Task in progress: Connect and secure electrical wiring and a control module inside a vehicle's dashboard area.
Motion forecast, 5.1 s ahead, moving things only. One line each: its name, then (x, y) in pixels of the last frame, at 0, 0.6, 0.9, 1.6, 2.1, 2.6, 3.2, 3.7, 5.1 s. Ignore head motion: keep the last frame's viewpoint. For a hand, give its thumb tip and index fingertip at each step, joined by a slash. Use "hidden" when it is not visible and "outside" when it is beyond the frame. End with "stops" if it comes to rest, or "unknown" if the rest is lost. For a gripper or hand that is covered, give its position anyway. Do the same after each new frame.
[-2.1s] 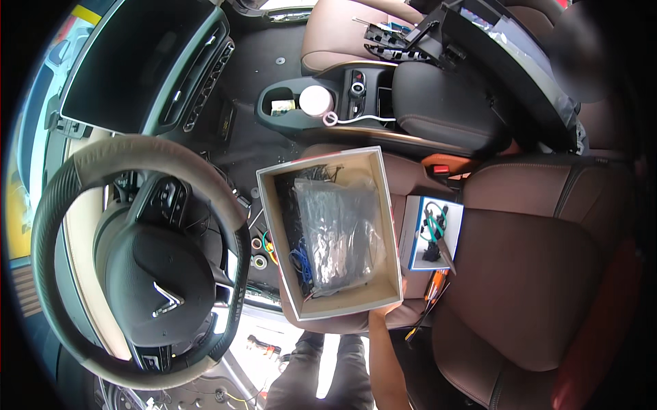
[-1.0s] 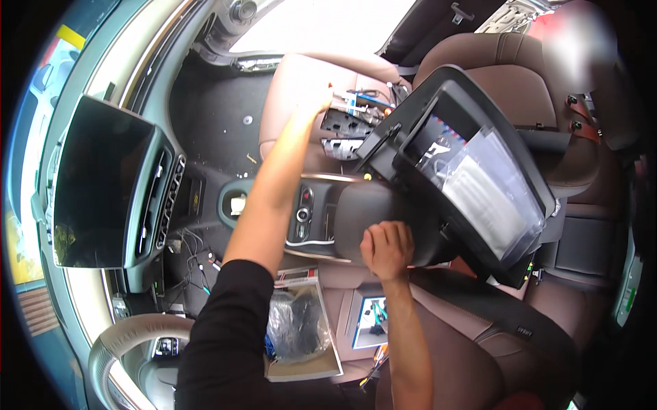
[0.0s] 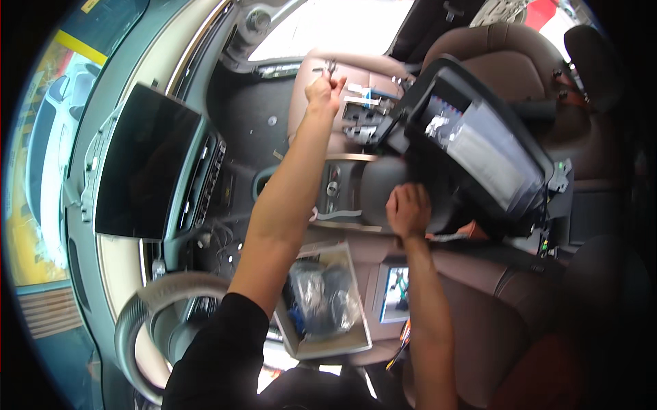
thin black cable with white plug: (327, 74) (314, 392) outside outside outside outside outside outside outside
left hand: (325, 71)/(330, 71) (295, 399)/(309, 388) outside outside outside outside outside outside outside
right hand: (393, 193)/(396, 192) (404, 288)/(400, 282) outside outside outside outside outside outside outside

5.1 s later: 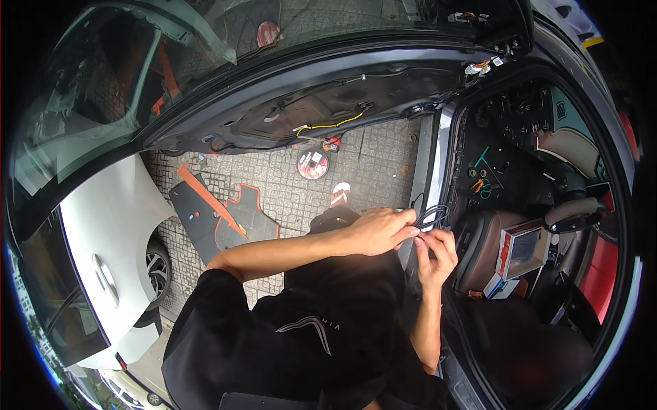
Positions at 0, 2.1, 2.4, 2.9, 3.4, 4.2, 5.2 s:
thin black cable with white plug: (427, 218) (412, 219) (418, 205) (408, 197) (407, 223) (394, 230) (419, 234)
left hand: (415, 232)/(406, 229) (407, 213)/(398, 223) (409, 211)/(400, 217) (404, 206)/(397, 214) (403, 217)/(396, 228) (388, 233)/(379, 237) (401, 231)/(404, 226)
right hand: (416, 240)/(421, 233) (409, 238)/(412, 227) (411, 226)/(419, 219) (408, 229)/(414, 220) (407, 243)/(407, 231) (440, 222)/(445, 220) (465, 222)/(456, 215)

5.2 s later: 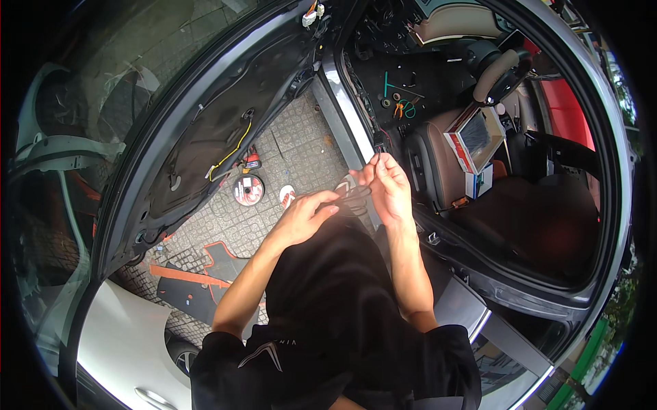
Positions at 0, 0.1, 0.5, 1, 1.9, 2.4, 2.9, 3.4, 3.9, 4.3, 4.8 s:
thin black cable with white plug: (351, 197) (343, 193) (350, 180) (344, 192) (359, 186) (333, 178) (331, 173) (376, 83) (394, 75) (424, 62) (431, 35)
left hand: (334, 205)/(336, 197) (325, 202)/(326, 198) (264, 174)/(266, 174) (187, 194)/(193, 192) (186, 208)/(189, 202) (292, 203)/(291, 204) (294, 205)/(292, 211) (356, 80)/(359, 80) (396, 78)/(396, 77) (403, 53)/(405, 43) (407, 38)/(407, 27)
right hand: (383, 158)/(372, 158) (401, 156)/(393, 151) (501, 182)/(499, 176) (541, 222)/(541, 220) (491, 183)/(495, 182) (373, 203)/(374, 197) (351, 208)/(349, 208) (440, 120)/(448, 122) (399, 97)/(407, 94) (421, 63)/(422, 63) (430, 39)/(431, 37)

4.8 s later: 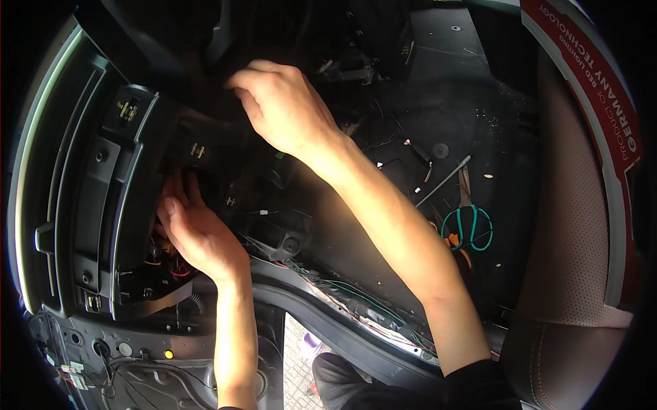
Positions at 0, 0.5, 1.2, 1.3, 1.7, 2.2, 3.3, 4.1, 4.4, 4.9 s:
thin black cable with white plug: (227, 84) (321, 131) (263, 111) (284, 127) (312, 158) (288, 290) (260, 211) (262, 221) (237, 178) hidden
left hand: (164, 202)/(165, 170) (234, 132)/(213, 113) (243, 152)/(213, 128) (251, 158)/(209, 133) (269, 286)/(183, 253) (313, 403)/(293, 402) (231, 212)/(237, 192) (220, 180)/(230, 162) (223, 176)/(232, 159) (229, 176)/(237, 161)
right hand: (243, 89)/(236, 86) (251, 82)/(237, 81) (287, 97)/(281, 72) (307, 124)/(310, 94) (346, 154)/(345, 126) (357, 166)/(366, 126) (286, 256)/(290, 253) (263, 235)/(275, 241) (241, 214)/(245, 212) (235, 198)/(241, 203)

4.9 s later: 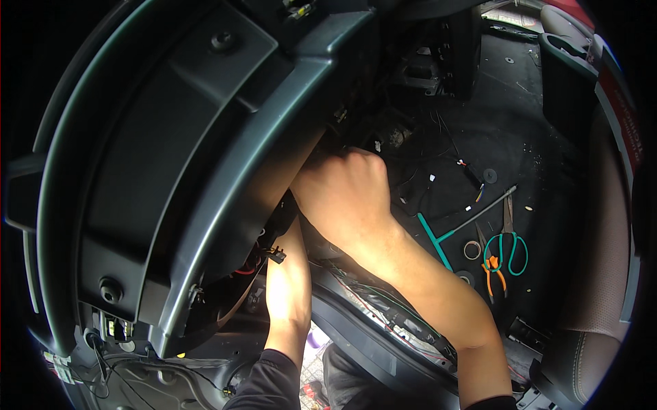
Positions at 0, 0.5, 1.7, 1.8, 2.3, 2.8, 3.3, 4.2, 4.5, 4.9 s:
thin black cable with white plug: hidden hidden (357, 243) (358, 242) (357, 209) (391, 158) (394, 156) (385, 161) (393, 159) (384, 161)
small black control module: (471, 177) (471, 177) (471, 177) (471, 177) (459, 170) (451, 173) (462, 168) (454, 163) (456, 167) (442, 152)
left hand: (274, 156)/(286, 142) (278, 156)/(288, 144) (370, 247)/(374, 246) (369, 247)/(372, 245) (394, 217)/(395, 218) (426, 160)/(422, 156) (431, 156)/(432, 152) (429, 159)/(428, 155) (438, 160)/(437, 155) (429, 154)/(427, 149)
right hand: (309, 183)/(316, 189) (298, 182)/(301, 193) (454, 177)/(451, 175) (464, 177)/(460, 175) (460, 172)/(459, 167) (441, 185)/(448, 177) (449, 181)/(457, 172) (445, 183)/(457, 164) (444, 177)/(445, 163) (440, 157)/(436, 155)

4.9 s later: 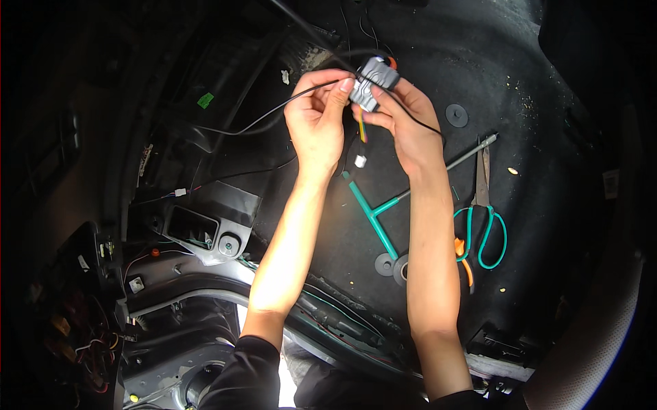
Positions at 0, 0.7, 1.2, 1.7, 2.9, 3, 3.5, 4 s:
thin black cable with white plug: (277, 108) (287, 111) (284, 116) (286, 116) (295, 128) (296, 127) (280, 134) (288, 119)
small black control module: (374, 84) (395, 77) (390, 79) (385, 86) (391, 84) (391, 84) (387, 87) (395, 81)
left hand: (353, 85)/(350, 78) (366, 86)/(359, 76) (360, 85)/(353, 75) (357, 84)/(353, 74) (356, 96)/(353, 86) (355, 94)/(354, 85) (357, 92)/(354, 86) (349, 99)/(363, 79)
right hand: (373, 89)/(368, 85) (404, 80)/(396, 65) (400, 85)/(393, 68) (400, 87)/(380, 74) (391, 92)/(395, 70) (391, 92)/(395, 70) (389, 95)/(388, 76) (391, 87)/(403, 72)

